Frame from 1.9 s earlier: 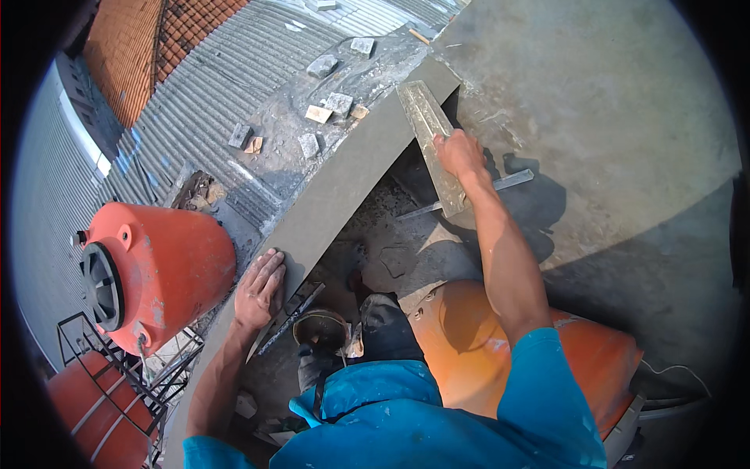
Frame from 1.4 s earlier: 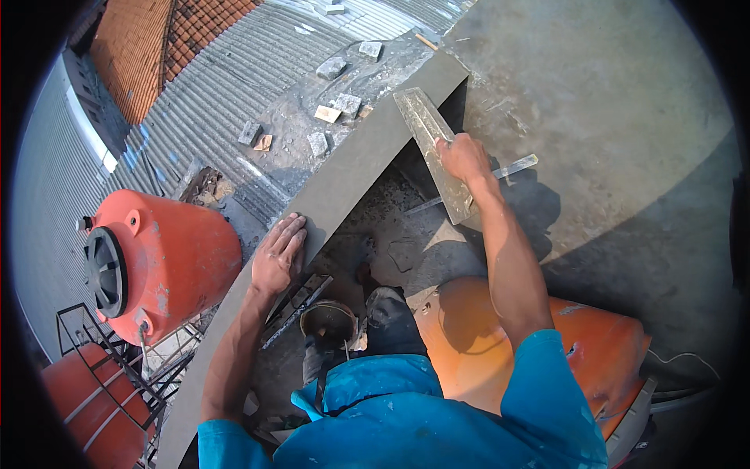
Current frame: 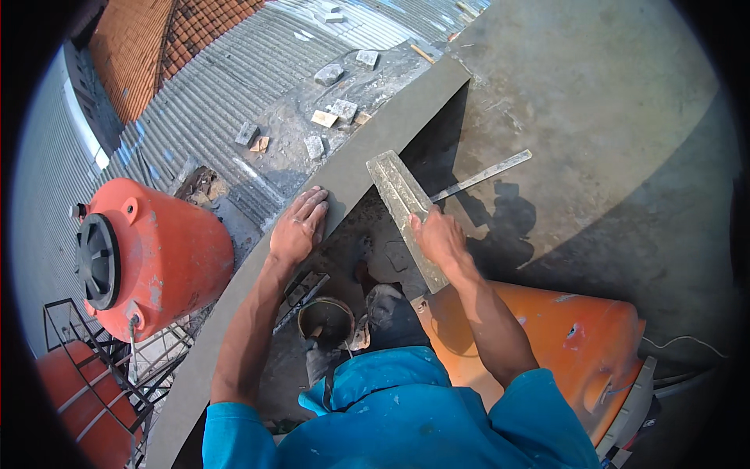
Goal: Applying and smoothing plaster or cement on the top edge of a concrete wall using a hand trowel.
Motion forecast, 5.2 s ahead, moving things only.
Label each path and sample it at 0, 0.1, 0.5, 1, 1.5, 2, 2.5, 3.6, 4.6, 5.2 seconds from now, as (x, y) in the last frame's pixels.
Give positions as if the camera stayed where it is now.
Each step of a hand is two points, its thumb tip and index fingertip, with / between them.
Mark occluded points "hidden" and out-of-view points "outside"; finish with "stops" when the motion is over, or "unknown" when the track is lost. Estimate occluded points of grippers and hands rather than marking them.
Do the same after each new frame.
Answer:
long rectangular plastering trowel: (409, 219) (418, 190) (482, 139) (434, 132) (416, 151) (374, 201) (375, 242) (241, 419) (255, 331) (201, 343)
left hand: (320, 214)/(325, 204) (321, 214)/(327, 204) (318, 219)/(324, 205) (318, 226)/(323, 211) (321, 222)/(326, 208) (302, 230)/(307, 215) (303, 408)/(301, 399) (296, 419)/(296, 410) (310, 377)/(301, 372) (355, 396)/(351, 392)
right hand: (418, 212)/(437, 212) (423, 185)/(441, 187) (486, 133)/(482, 151) (448, 126)/(440, 141) (434, 146)/(424, 163) (387, 201)/(376, 219) (386, 246)/(390, 251) (269, 432)/(268, 419) (282, 333)/(276, 313) (207, 343)/(205, 318)

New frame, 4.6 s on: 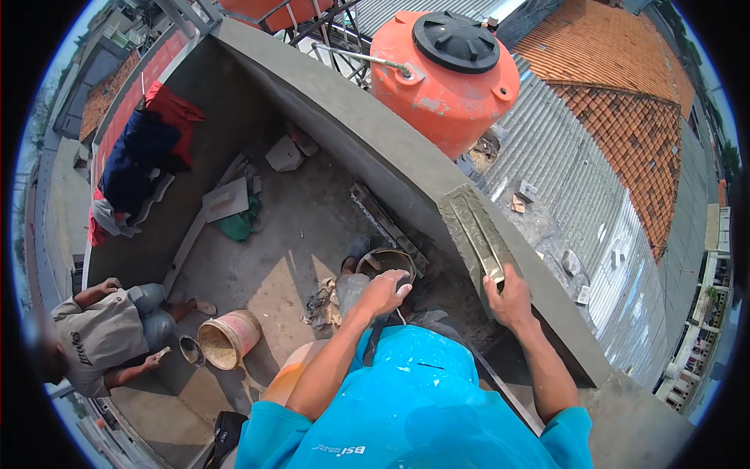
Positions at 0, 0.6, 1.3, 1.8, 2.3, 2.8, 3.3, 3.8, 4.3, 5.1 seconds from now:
long rectangular plastering trowel: (480, 250) (453, 180) (408, 124) (392, 169) (325, 135) (383, 212) (416, 162) (311, 69) (294, 64) (293, 70)
left hand: (405, 285)/(400, 272) (352, 318)/(348, 310) (349, 317)/(345, 309) (350, 313)/(347, 308) (337, 314)/(336, 312) (343, 316)/(338, 309) (336, 308)/(331, 301) (303, 225)/(304, 218) (278, 194)/(280, 192) (268, 244)/(270, 244)
right hand: (486, 279)/(498, 273) (464, 193)/(481, 193) (410, 118)/(433, 120) (383, 197)/(396, 192) (316, 156)/(329, 149) (382, 235)/(397, 227) (425, 167)/(440, 171) (307, 64)/(328, 63) (290, 59)/(311, 57) (291, 61)/(312, 61)

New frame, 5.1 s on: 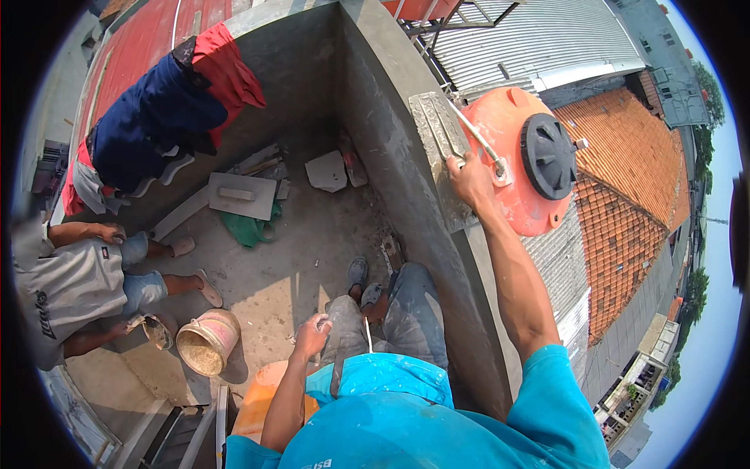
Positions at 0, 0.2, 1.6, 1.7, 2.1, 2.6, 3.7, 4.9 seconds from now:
long rectangular plastering trowel: (445, 161) (458, 156) (449, 212) (452, 229) (452, 213) (449, 220) (492, 197) (456, 223)
left hand: (330, 324)/(326, 317) (332, 330)/(328, 324) (331, 352)/(328, 348) (332, 346)/(331, 342) (331, 346)/(330, 341) (328, 347)/(327, 343) (323, 338)/(323, 336) (323, 346)/(322, 343)
right hand: (456, 156)/(468, 161) (463, 149)/(476, 154) (429, 223)/(446, 225) (432, 239)/(446, 241) (431, 225)/(445, 227) (429, 225)/(443, 226) (492, 200)/(507, 207) (433, 240)/(448, 242)

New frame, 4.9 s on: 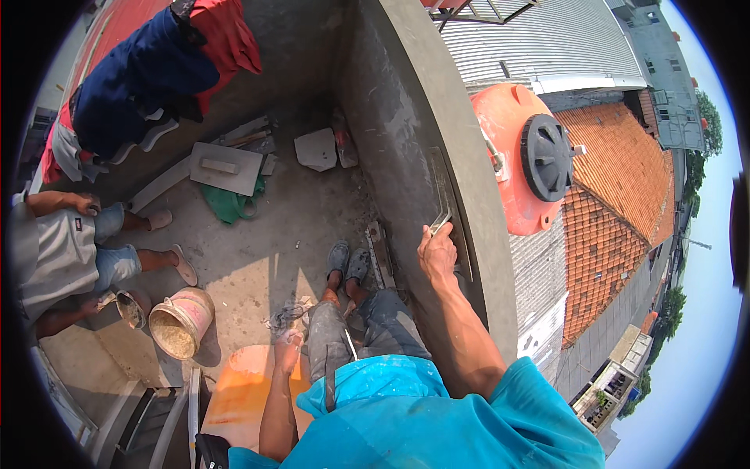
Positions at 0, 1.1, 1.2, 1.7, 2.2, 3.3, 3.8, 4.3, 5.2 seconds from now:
long rectangular plastering trowel: (451, 213) (455, 221) (455, 221) (452, 228) (440, 186) (477, 229) (481, 200) (473, 218) (496, 258)
left hand: (300, 336)/(300, 332) (295, 336)/(296, 334) (296, 335)/(296, 333) (301, 330)/(301, 327) (304, 343)/(305, 340) (329, 336)/(325, 328) (344, 296)/(337, 287) (381, 297)/(372, 285) (231, 258)/(218, 226)

